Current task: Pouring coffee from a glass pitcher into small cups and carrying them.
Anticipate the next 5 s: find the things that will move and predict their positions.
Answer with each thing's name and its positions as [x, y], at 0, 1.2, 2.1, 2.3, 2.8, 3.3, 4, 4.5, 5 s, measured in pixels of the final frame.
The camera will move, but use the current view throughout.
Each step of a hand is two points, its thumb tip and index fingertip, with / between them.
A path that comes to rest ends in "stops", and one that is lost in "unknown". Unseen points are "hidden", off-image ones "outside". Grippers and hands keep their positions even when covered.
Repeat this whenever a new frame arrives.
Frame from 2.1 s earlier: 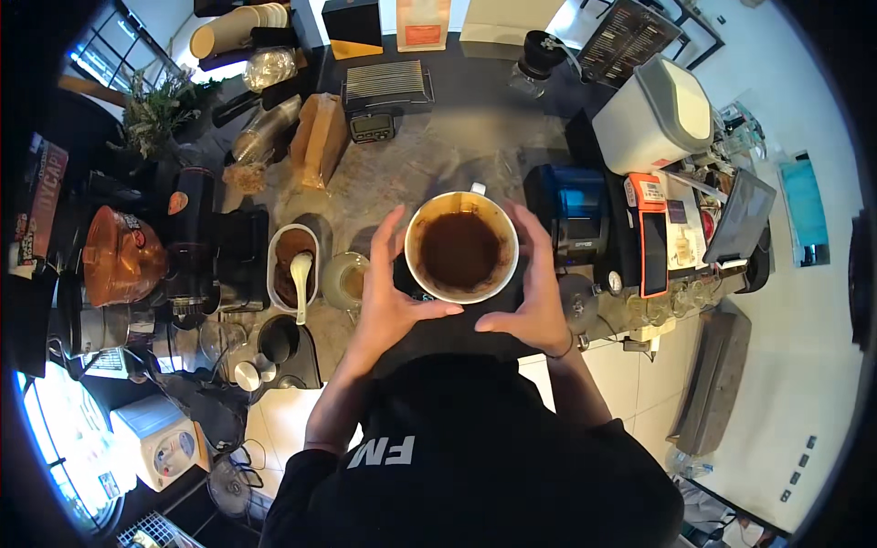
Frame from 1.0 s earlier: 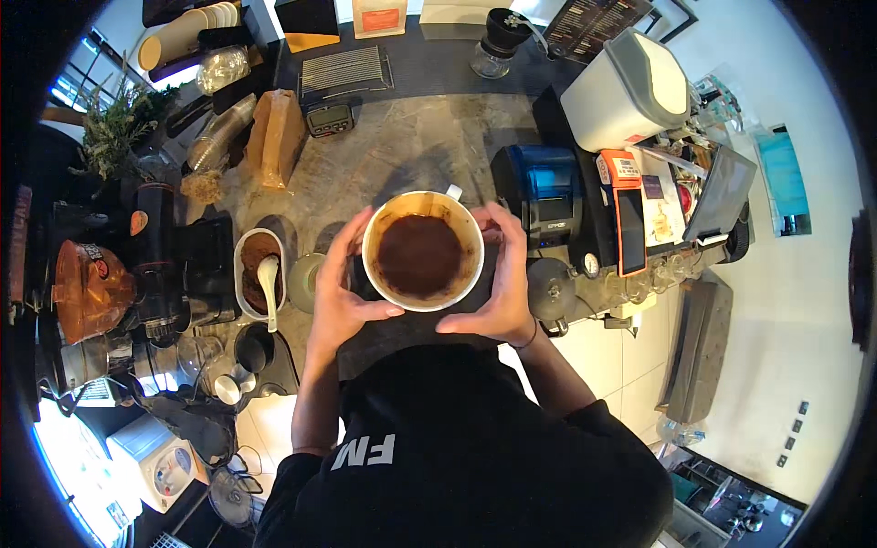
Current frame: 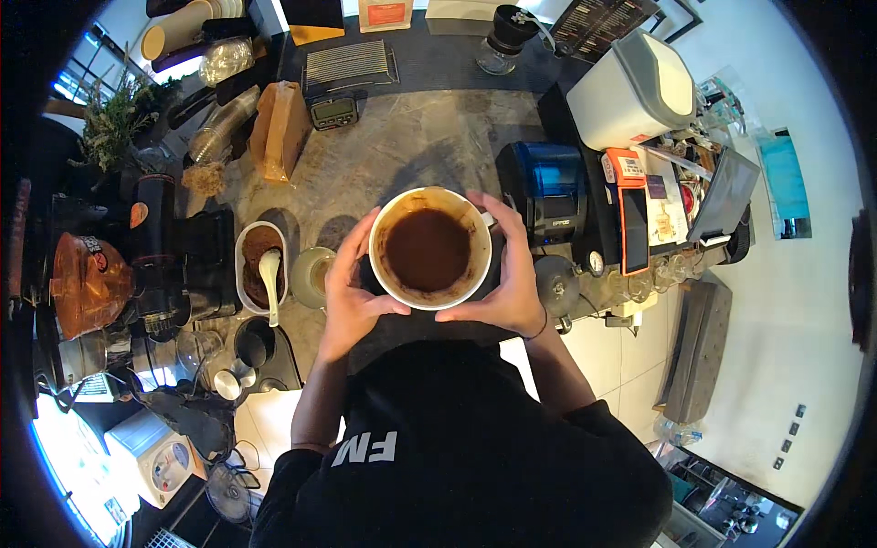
left hand: [419, 319]/[370, 211] [412, 315]/[373, 212] [408, 310]/[371, 212] [408, 311]/[372, 213] [412, 316]/[373, 216] [409, 314]/[370, 216] [411, 316]/[370, 215] [406, 310]/[370, 212] [408, 359]/[343, 275]
right hand: [438, 314]/[484, 196] [436, 316]/[484, 202] [435, 315]/[484, 200] [435, 317]/[483, 200] [439, 320]/[486, 205] [437, 319]/[484, 202] [437, 320]/[486, 202] [441, 316]/[478, 187] [473, 305]/[392, 209]

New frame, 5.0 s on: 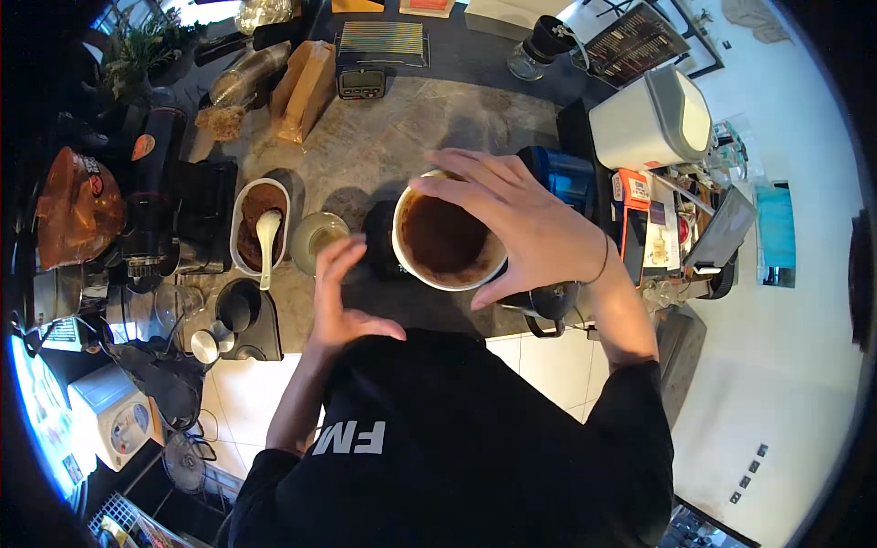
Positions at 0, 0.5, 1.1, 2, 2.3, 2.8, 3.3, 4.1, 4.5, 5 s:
left hand: [404, 341]/[352, 244] [389, 317]/[377, 304] stops
right hand: [483, 292]/[425, 182] [474, 286]/[408, 186] [474, 280]/[417, 174] [473, 279]/[423, 163] stops

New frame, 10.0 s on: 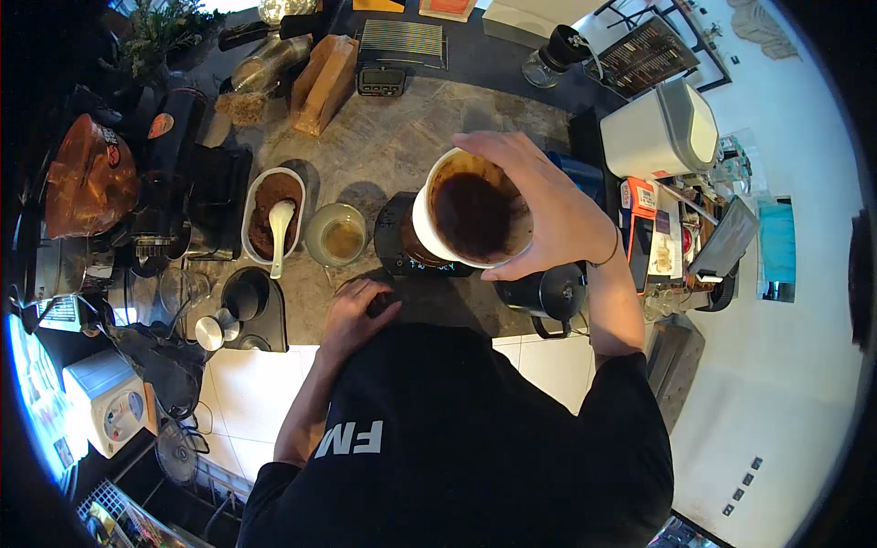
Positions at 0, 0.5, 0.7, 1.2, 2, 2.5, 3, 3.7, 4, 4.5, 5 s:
white coffee dripper with paper filter: [474, 207] [474, 212] [473, 207] [473, 208] [497, 201] [494, 209] [488, 212] stops
right hand: [491, 263]/[463, 139] [490, 265]/[457, 145] [489, 259]/[460, 140] [495, 263]/[469, 141] [515, 263]/[527, 98] [519, 276]/[533, 97] [515, 278]/[514, 111] stops

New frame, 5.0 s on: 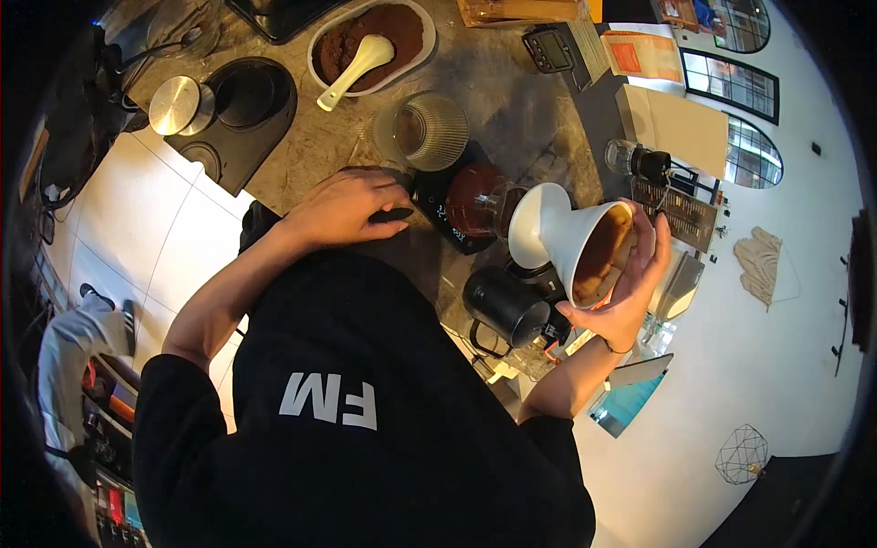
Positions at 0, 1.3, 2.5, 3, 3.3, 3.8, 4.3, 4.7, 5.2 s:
white coffee dripper with paper filter: [578, 242] [579, 243] [580, 243] [582, 244] [583, 246] [588, 221] [472, 163] [335, 132] [339, 81]
ribbed glass cup: [422, 132] [422, 132] [422, 132] [422, 132] [421, 134] [440, 159] [396, 155] [365, 153] [332, 152]
left hand: [400, 228]/[401, 205] [401, 227]/[400, 205] [402, 228]/[399, 205] [398, 183]/[373, 127] [419, 170]/[410, 91] [434, 196]/[455, 117] [399, 185]/[392, 105] [314, 151]/[311, 111] [335, 171]/[341, 116]
right hand: [556, 305]/[660, 214] [558, 303]/[660, 215] [556, 299]/[657, 216] [555, 305]/[659, 217] [554, 297]/[650, 215] [546, 291]/[661, 178] [443, 240]/[517, 78] [559, 207]/[626, 182] [522, 206]/[507, 213]

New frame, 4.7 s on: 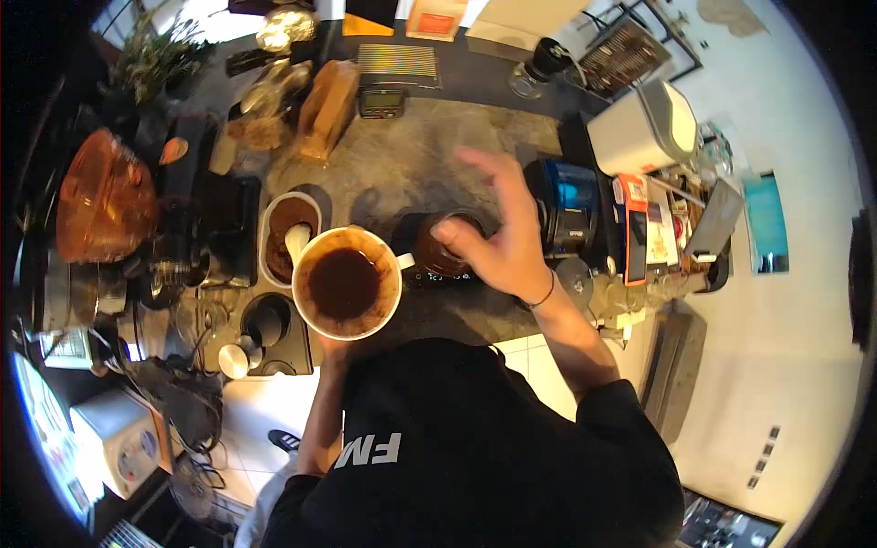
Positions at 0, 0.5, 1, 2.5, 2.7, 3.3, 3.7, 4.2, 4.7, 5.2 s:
white coffee dripper with paper filter: [347, 282] [306, 266] [297, 261] [256, 263] stops
ribbed glass cup: [358, 288] [344, 302] [344, 284] [308, 275] [308, 278] [316, 278] stops
glass coffee pitcher with black handle: [447, 244] [452, 237] [482, 234] [657, 330] [653, 325] stops
left hand: [345, 305]/[322, 284] [359, 310]/[331, 279] [349, 308]/[316, 278] [322, 294]/[295, 281] stops
right hand: [435, 232]/[465, 153] [482, 216]/[484, 228] [515, 225]/[498, 241] [675, 332]/[665, 347] [669, 324]/[659, 337] [668, 318]/[661, 334] [666, 313]/[663, 332] [666, 311]/[664, 329] [666, 311]/[663, 329] [677, 316]/[668, 331]

